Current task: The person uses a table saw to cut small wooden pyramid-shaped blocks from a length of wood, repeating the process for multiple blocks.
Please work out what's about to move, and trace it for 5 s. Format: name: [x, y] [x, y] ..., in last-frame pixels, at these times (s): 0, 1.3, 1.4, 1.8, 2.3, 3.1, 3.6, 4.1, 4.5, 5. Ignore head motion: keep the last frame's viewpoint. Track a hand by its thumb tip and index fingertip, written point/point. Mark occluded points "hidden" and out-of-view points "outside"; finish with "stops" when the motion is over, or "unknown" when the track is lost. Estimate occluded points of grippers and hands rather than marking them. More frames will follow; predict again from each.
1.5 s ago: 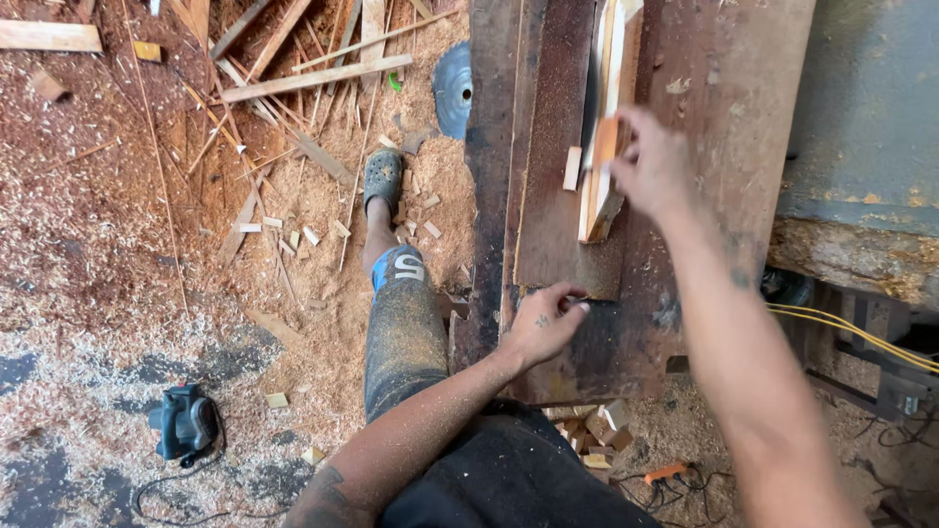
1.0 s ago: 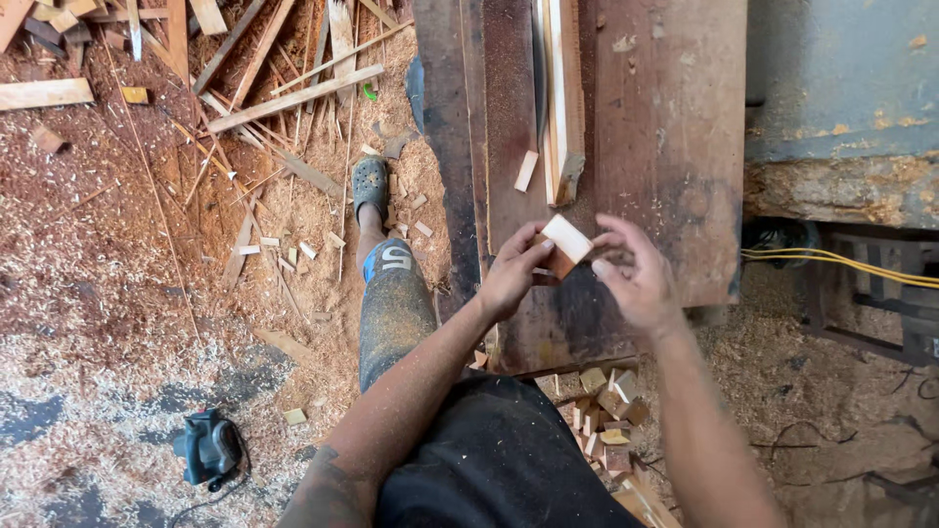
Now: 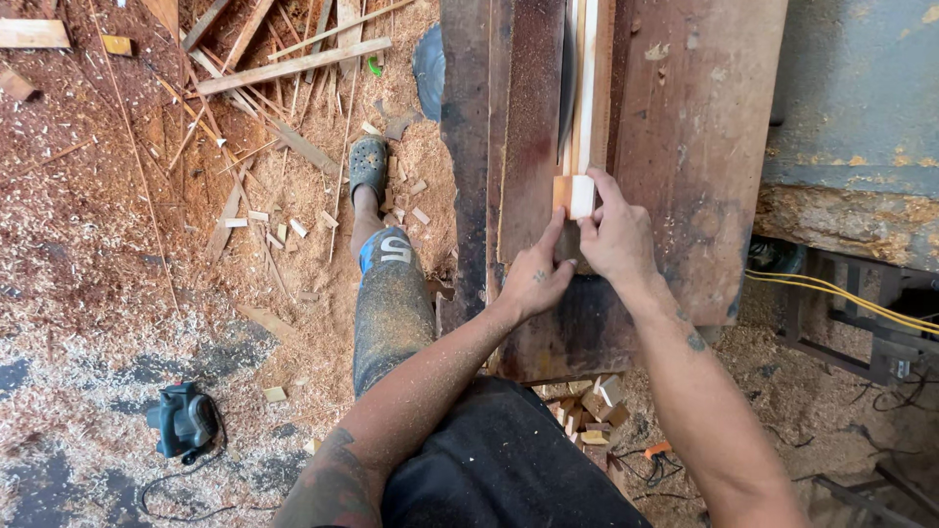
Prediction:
small orange-faced wooden block: [574, 197] [569, 230] [569, 235] [575, 215] [575, 171] [576, 186] [590, 257] [575, 200] [576, 163] [586, 96]
left hand: [569, 264]/[555, 204] [556, 236]/[560, 230] [556, 236]/[558, 225] [562, 245]/[547, 217] [581, 241]/[569, 186] [582, 282]/[583, 273] [565, 247]/[578, 238] [565, 248]/[561, 210] [583, 230]/[568, 175] [603, 321]/[605, 291]
right hand: [584, 220]/[591, 168] [575, 262]/[600, 223] [584, 265]/[600, 224] [586, 233]/[598, 183] [584, 187]/[598, 138] [587, 200]/[597, 152] [623, 272]/[628, 223] [583, 215]/[593, 168] [586, 176]/[596, 128] [588, 111]/[597, 51]

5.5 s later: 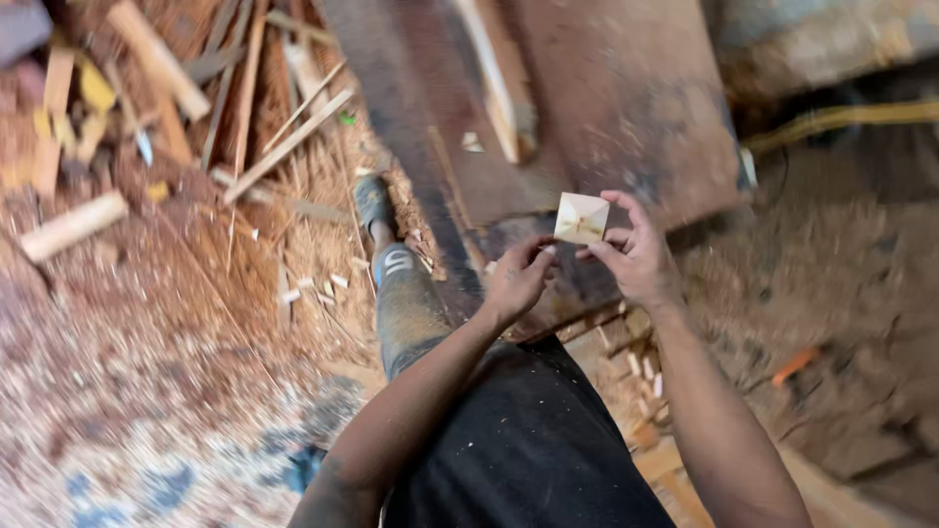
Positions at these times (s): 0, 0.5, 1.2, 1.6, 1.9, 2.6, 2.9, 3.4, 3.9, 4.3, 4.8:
small orange-faced wooden block: [581, 219] [564, 450] hidden hidden hidden hidden hidden hidden hidden hidden hidden
small orange-faced wooden block: hidden [648, 437] [645, 420] [621, 399] [630, 342] [526, 195] [515, 146] [510, 135] [494, 95] [484, 43] [539, 195]
left hand: [553, 254]/[556, 249] outside [521, 377]/[523, 362] [565, 370]/[564, 349] [623, 381]/[619, 329] [519, 221]/[524, 215] [545, 205]/[515, 171] [551, 203]/[510, 158] [551, 203]/[512, 169] [554, 221]/[538, 195] [529, 204]/[540, 194]
right hand: [593, 242]/[605, 194] [556, 451]/[560, 450] [635, 402]/[657, 415] [642, 392]/[626, 386] [643, 348]/[617, 309] [546, 216]/[534, 160] [533, 165]/[522, 107] [534, 151]/[517, 98] [521, 109]/[503, 57] [503, 64]/[487, 6] [558, 222]/[560, 193]

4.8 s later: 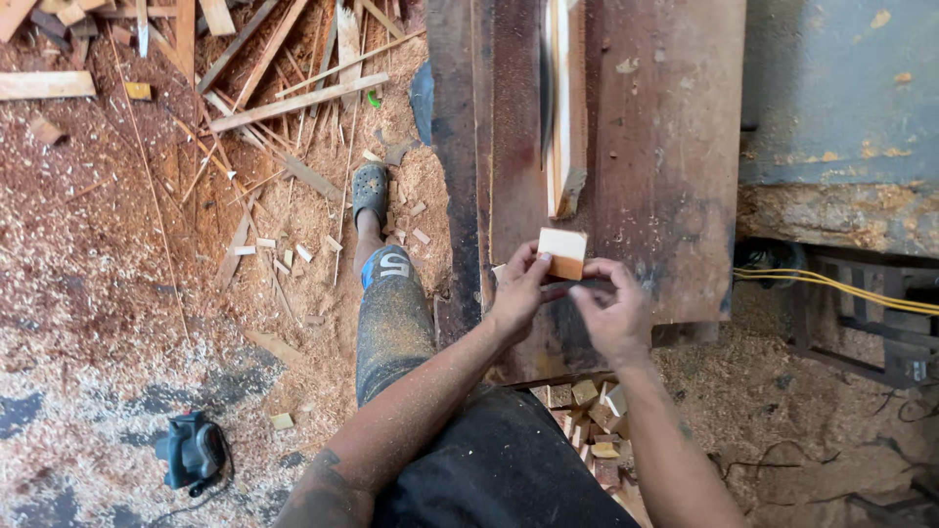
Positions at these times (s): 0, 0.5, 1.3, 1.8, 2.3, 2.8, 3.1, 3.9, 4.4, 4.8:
small orange-faced wooden block: [562, 254] [564, 236] [559, 161] [564, 103] [575, 247] [564, 239] [558, 193] [563, 110] [567, 245] [567, 255]
left hand: [544, 256]/[556, 250] [542, 243]/[544, 218] [561, 229]/[538, 174] [570, 285]/[562, 250] [552, 252]/[557, 255] [543, 236]/[540, 227] [569, 248]/[557, 206] [594, 301]/[593, 283] [546, 246]/[555, 238] [551, 245]/[562, 233]
right hand: [572, 285]/[585, 260] [582, 257]/[570, 206] [574, 180]/[576, 131] [575, 120]/[576, 66] [573, 276]/[597, 236] [584, 257]/[583, 210] [570, 206]/[577, 161] [565, 124]/[572, 71] [587, 269]/[591, 242] [591, 263]/[575, 220]

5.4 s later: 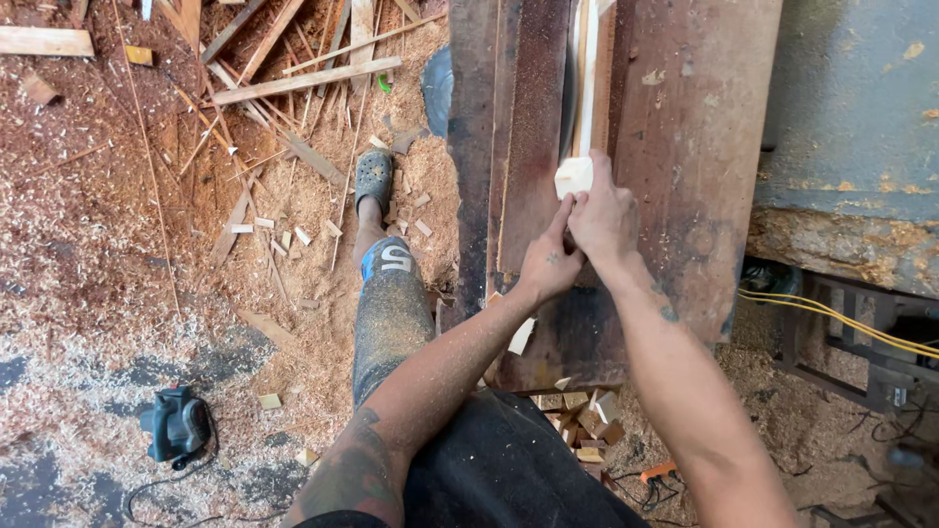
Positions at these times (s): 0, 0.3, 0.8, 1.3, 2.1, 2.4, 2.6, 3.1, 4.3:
small orange-faced wooden block: [574, 177] [580, 144] [571, 308] [461, 494] hidden hidden hidden hidden hidden
small yellow wooden block: hidden hidden hidden hidden [526, 460] [553, 433] [575, 397] [561, 285] [574, 158]
left hand: [584, 248]/[568, 191] [593, 299]/[581, 254] [535, 319]/[542, 292] [504, 367]/[522, 351] [436, 369]/[445, 350] [534, 431]/[538, 410] [563, 391]/[564, 385] [543, 270]/[549, 261] [567, 278]/[545, 229]
right hand: [580, 192]/[594, 148] [582, 158]/[597, 109] [582, 330]/[595, 292] [458, 502]/[475, 489] [527, 455]/[521, 454] [556, 452]/[570, 434] [573, 409]/[594, 392] [580, 313]/[592, 258] [582, 177]/[591, 127]

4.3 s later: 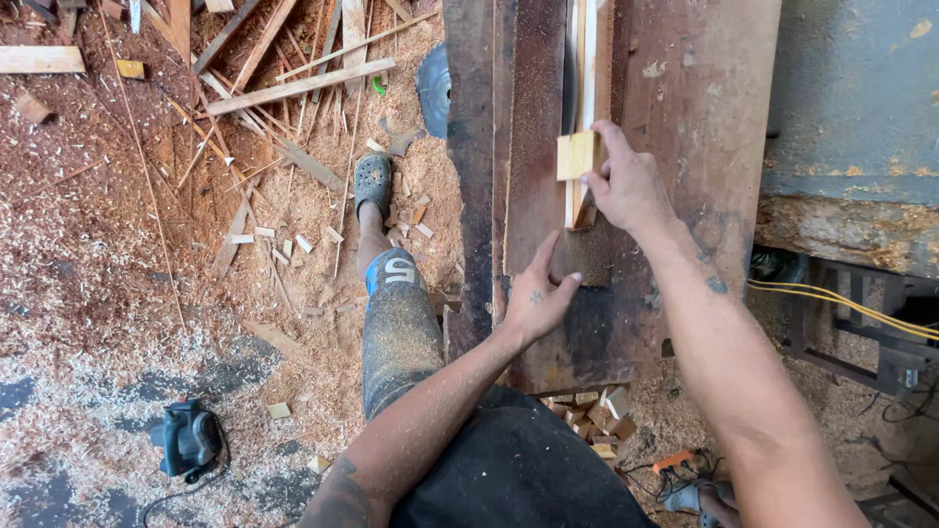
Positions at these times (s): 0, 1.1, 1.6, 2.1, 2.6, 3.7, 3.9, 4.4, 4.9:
small yellow wooden block: [577, 155] [577, 269] [578, 225] [575, 195] [577, 153] [575, 257] [583, 240] [576, 184] [583, 127]
left hand: [575, 277]/[550, 229] [561, 258]/[572, 246] [554, 260]/[545, 230] [572, 271]/[555, 212] [568, 262]/[544, 211] [557, 246]/[567, 248] [556, 246]/[555, 230] [590, 254]/[571, 198] [605, 320]/[599, 282]
right hand: [586, 175]/[593, 124] [611, 285]/[619, 238] [592, 247]/[593, 200] [587, 216]/[593, 167] [590, 173]/[598, 120] [597, 284]/[602, 229] [595, 263]/[603, 216] [588, 198]/[597, 151] [586, 140]/[598, 87]

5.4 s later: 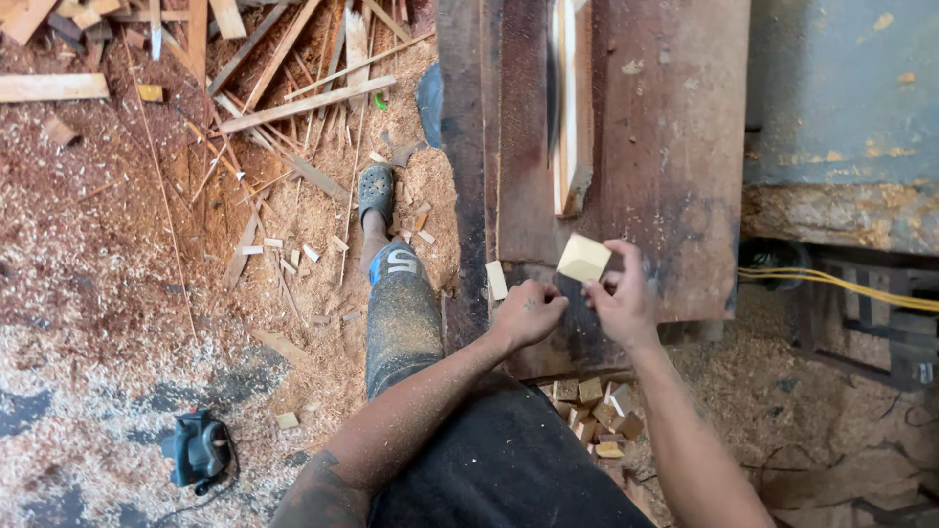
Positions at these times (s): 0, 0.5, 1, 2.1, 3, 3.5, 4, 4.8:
small yellow wooden block: [584, 260] [572, 260] [568, 203] [567, 185] [467, 505] hidden hidden hidden
small reddish-brown wooden block: hidden hidden hidden hidden [540, 423] [535, 430] [587, 382] [550, 245]
left hand: [563, 295]/[561, 304] [560, 244]/[570, 242] [570, 253]/[557, 218] [564, 290]/[568, 286] [478, 370]/[496, 358] [381, 334]/[385, 320] [587, 386]/[585, 368] [534, 250]/[535, 241]
right hand: [583, 282]/[602, 246] [597, 277]/[598, 226] [577, 217]/[588, 173] [580, 196]/[580, 155] [471, 498]/[472, 518] [535, 415]/[539, 423] [585, 407]/[611, 363] [558, 270]/[559, 217]

